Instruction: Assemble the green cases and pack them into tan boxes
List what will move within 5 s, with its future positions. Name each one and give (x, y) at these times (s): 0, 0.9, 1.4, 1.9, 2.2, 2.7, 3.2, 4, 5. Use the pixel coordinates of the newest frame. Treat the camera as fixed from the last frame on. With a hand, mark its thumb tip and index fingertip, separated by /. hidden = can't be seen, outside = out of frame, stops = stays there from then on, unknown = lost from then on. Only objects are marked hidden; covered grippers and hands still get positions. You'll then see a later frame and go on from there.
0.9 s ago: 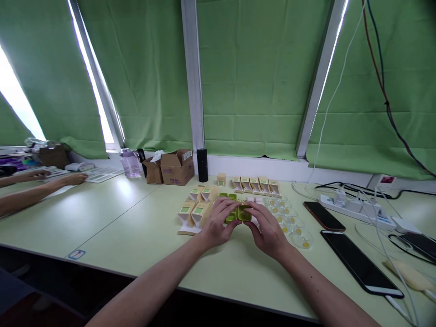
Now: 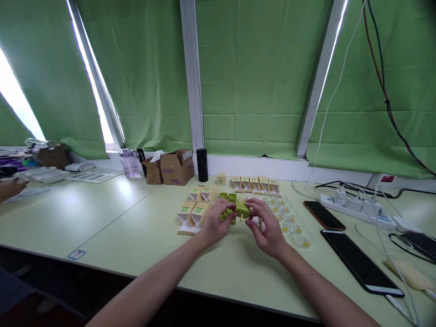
green case lid with small ring: (243, 211) (247, 208) (250, 205) (241, 207) (238, 203) (236, 201) (235, 200) (239, 203) (240, 206)
pale pink rounded insert: hidden hidden hidden (265, 226) (265, 226) (265, 225) (263, 223) (255, 207) (255, 206)
left hand: (235, 212)/(236, 210) (244, 218)/(242, 197) (255, 214)/(252, 201) (246, 217)/(243, 200) (243, 214)/(238, 197) (239, 210)/(233, 194) (238, 211)/(233, 194) (242, 213)/(238, 196) (242, 216)/(242, 199)
right hand: (249, 220)/(245, 206) (251, 211)/(249, 199) (254, 208)/(256, 198) (263, 203)/(260, 200) (259, 218)/(254, 213) (269, 227)/(265, 222) (269, 226)/(264, 220) (257, 209)/(255, 200) (254, 208)/(253, 200)

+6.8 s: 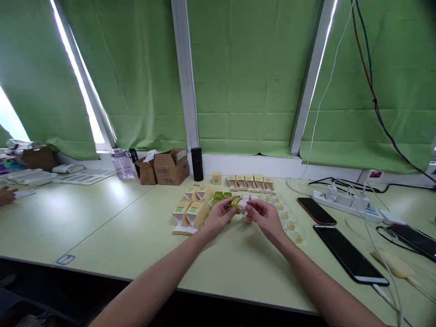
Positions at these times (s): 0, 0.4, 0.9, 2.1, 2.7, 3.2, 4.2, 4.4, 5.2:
left hand: (240, 209)/(241, 197) (239, 210)/(246, 209) (242, 211)/(245, 196) (241, 208)/(243, 195) (244, 211)/(244, 199) (243, 209)/(243, 198) (235, 213)/(242, 200) (238, 214)/(242, 201) (242, 207)/(240, 207)
right hand: (245, 205)/(244, 206) (243, 216)/(239, 204) (245, 214)/(238, 204) (243, 214)/(237, 200) (244, 215)/(235, 202) (244, 214)/(239, 199) (247, 204)/(244, 203) (247, 203)/(245, 208) (251, 202)/(246, 214)

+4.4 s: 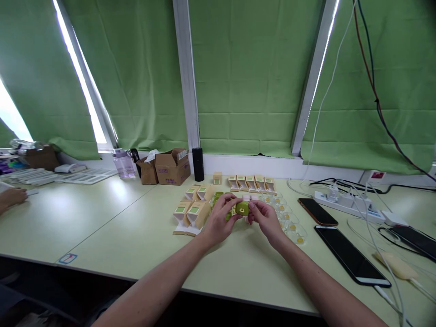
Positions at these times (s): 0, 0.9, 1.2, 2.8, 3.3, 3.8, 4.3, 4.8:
green case lid with small ring: (243, 209) (240, 205) (238, 202) (224, 195) (223, 195) (222, 194) (223, 196) (225, 196)
pale pink rounded insert: (250, 208) (244, 210) (242, 208) (227, 197) (225, 197) (224, 197) (227, 199) (228, 200)
clear plastic case with yellow spot: (297, 236) (297, 236) (297, 236) (294, 231) (273, 219) (244, 202) (242, 210) (236, 214)
left hand: (238, 214)/(243, 201) (242, 207)/(240, 207) (238, 205)/(239, 211) (221, 196)/(220, 198) unknown
right hand: (248, 203)/(245, 208) (252, 203)/(247, 214) (252, 203)/(248, 214) (307, 237)/(300, 233) (278, 224)/(283, 225) (251, 204)/(248, 194) (240, 216)/(245, 200) (235, 221)/(240, 203)

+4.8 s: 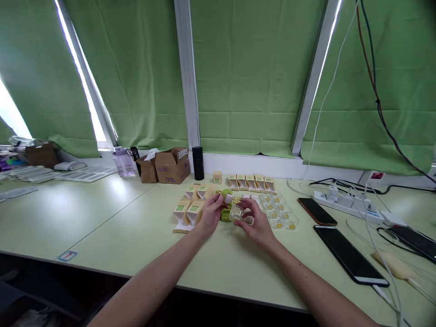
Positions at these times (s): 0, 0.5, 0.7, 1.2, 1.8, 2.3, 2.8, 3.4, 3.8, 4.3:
green case lid with small ring: (225, 195) (229, 196) (229, 197) (235, 201) (235, 203) (235, 205) (235, 206) (237, 204) (239, 203) (241, 204)
pale pink rounded insert: (228, 199) (231, 200) (232, 201) (238, 206) (237, 209) hidden hidden hidden hidden hidden
left hand: (225, 196)/(226, 198) (228, 196)/(229, 200) (230, 197)/(230, 200) (235, 202)/(235, 203) (237, 204)/(236, 201) (238, 207)/(237, 202) (237, 207)/(236, 202) (238, 208)/(237, 199) (239, 211)/(236, 198) (242, 211)/(238, 200)
right hand: (235, 220)/(240, 202) (239, 210)/(244, 202) (240, 208)/(244, 202) (242, 210)/(243, 204) (240, 213)/(242, 202) (237, 215)/(239, 201) (238, 215)/(238, 202) (238, 214)/(239, 200) (241, 211)/(242, 198) (242, 209)/(243, 199)

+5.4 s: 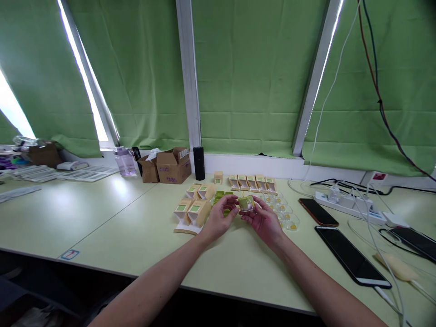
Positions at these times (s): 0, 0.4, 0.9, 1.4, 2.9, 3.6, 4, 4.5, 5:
green case lid with small ring: (245, 203) (242, 202) (240, 205) (238, 208) (243, 224) stops
clear plastic case with yellow spot: (248, 206) (246, 206) (247, 208) (247, 208) (243, 233) stops
left hand: (240, 208)/(238, 199) (242, 210)/(238, 198) (245, 215)/(241, 198) (238, 215)/(238, 201) (245, 238)/(246, 222) (239, 209)/(238, 203) (236, 192)/(237, 192) (242, 192)/(239, 194) (236, 183)/(235, 180)
right hand: (253, 203)/(251, 198) (249, 206)/(251, 196) (244, 213)/(250, 195) (255, 203)/(255, 195) (257, 201)/(256, 197) stops

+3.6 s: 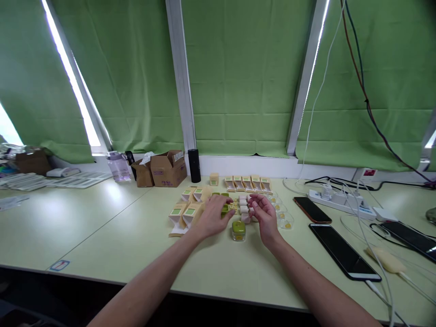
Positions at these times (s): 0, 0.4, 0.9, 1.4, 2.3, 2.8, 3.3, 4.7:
tan box with green label: (229, 182) (229, 182) (228, 182) (228, 178) (241, 180) (240, 186) (236, 202) (219, 191)
left hand: (233, 210)/(233, 205) (231, 193)/(233, 193) (237, 193)/(235, 195) (230, 184)/(230, 182) (228, 215)/(235, 202) (224, 207)/(224, 195) (225, 205)/(230, 191) (218, 198)/(221, 188)
right hand: (252, 200)/(251, 197) (253, 200)/(252, 196) (253, 200)/(252, 196) (252, 200)/(251, 197) (247, 183)/(245, 190) (239, 194)/(243, 187) (242, 210)/(239, 193) (242, 209)/(240, 195)

